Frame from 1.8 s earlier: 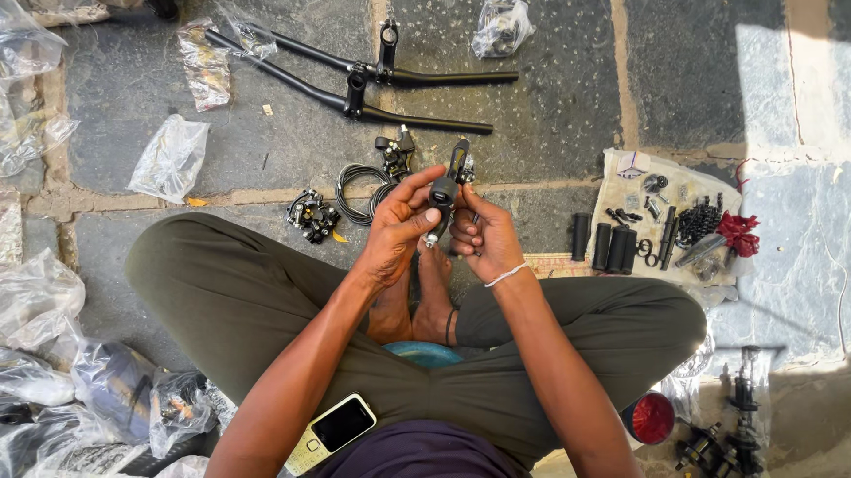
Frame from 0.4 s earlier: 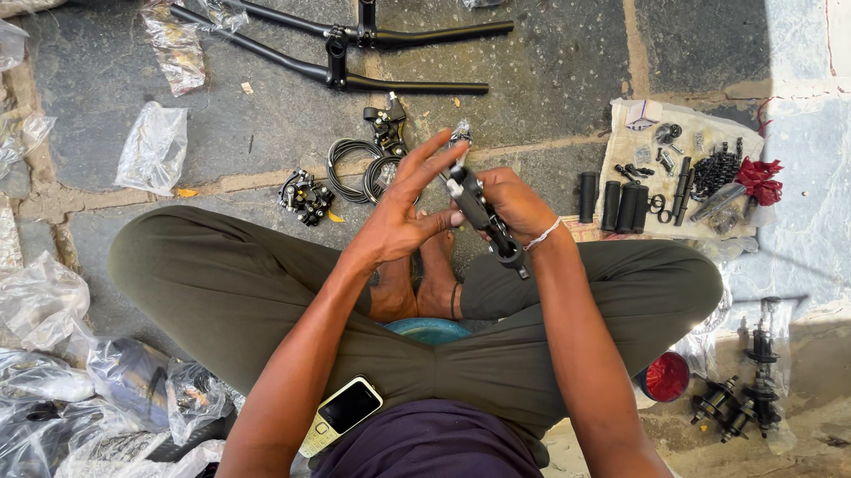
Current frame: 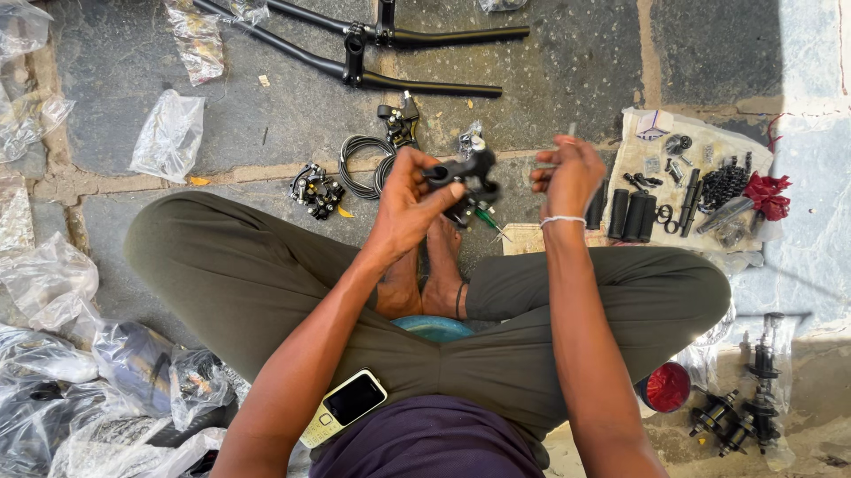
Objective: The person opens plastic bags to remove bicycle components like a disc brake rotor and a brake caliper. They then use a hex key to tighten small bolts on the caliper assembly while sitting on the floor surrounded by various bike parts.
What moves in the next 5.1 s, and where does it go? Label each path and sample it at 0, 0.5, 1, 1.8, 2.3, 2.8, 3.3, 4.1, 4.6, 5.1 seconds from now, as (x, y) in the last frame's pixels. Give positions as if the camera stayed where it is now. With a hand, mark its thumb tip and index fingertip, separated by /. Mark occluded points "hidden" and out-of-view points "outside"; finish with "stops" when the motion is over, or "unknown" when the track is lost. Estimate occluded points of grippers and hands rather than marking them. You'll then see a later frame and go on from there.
black brake lever: (447, 174) (428, 162) (439, 164) (435, 179) (441, 162) (408, 157) (439, 161) (454, 130) (532, 129) (532, 129)
black brake lever: (477, 173) (453, 147) (454, 150) (443, 158) (450, 137) (443, 149) (477, 146) (576, 166) (552, 163) (561, 160)
hex key: (572, 131) (445, 171) (460, 173) (460, 189) (464, 177) (476, 174) (486, 171) hidden hidden hidden
coiled black brake cables: (371, 167) (371, 167) (371, 167) (371, 167) (371, 167) (371, 167) (371, 167) (371, 167) (371, 167) (392, 160)
left hand: (456, 190)/(439, 166) (440, 176)/(431, 144) (438, 178)/(436, 147) (429, 196)/(435, 157) (437, 176)/(442, 145) (425, 153)/(407, 137) (422, 173)/(431, 155) (479, 128)/(475, 148) (476, 147)/(470, 145) (377, 161)/(347, 125)
right hand: (558, 137)/(548, 138) (449, 183)/(449, 187) (459, 181)/(465, 184) (451, 198)/(456, 195) (460, 178)/(473, 182) (470, 180)/(468, 164) (455, 171)/(460, 172) (567, 174)/(578, 177) (560, 170)/(560, 173) (499, 181)/(509, 175)

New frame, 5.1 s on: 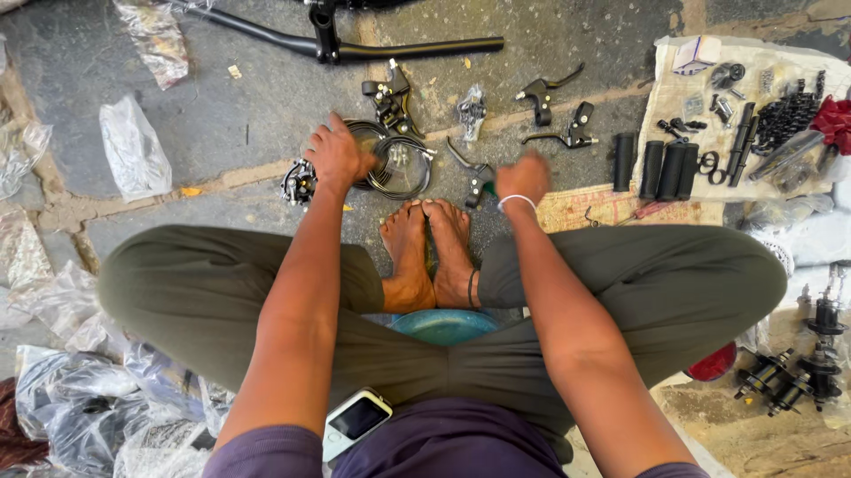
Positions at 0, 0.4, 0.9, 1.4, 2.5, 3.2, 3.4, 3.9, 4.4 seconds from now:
coiled black brake cables: (386, 159) (399, 171) (399, 180) (289, 118) (406, 198) (790, 176) (733, 230) (719, 251) (719, 251)
small clear plastic packet: (693, 105) (693, 105) (693, 105) (693, 105) (693, 105) (693, 105) (693, 105) (693, 105) (713, 102)
left hand: (371, 161)/(334, 124) (372, 143)/(368, 134) (390, 160)/(369, 145) (276, 120)/(268, 108) (408, 207)/(408, 170) (344, 141)/(335, 130) (365, 138)/(356, 129) (381, 144)/(372, 139) (468, 160)/(472, 147)
right hand: (508, 165)/(519, 158) (426, 183)/(429, 178) (441, 170)/(443, 164) (391, 186)/(400, 159) (432, 216)/(435, 192) (783, 191)/(795, 188) (732, 236)/(751, 233) (687, 141)/(692, 126) (755, 101)/(747, 93)

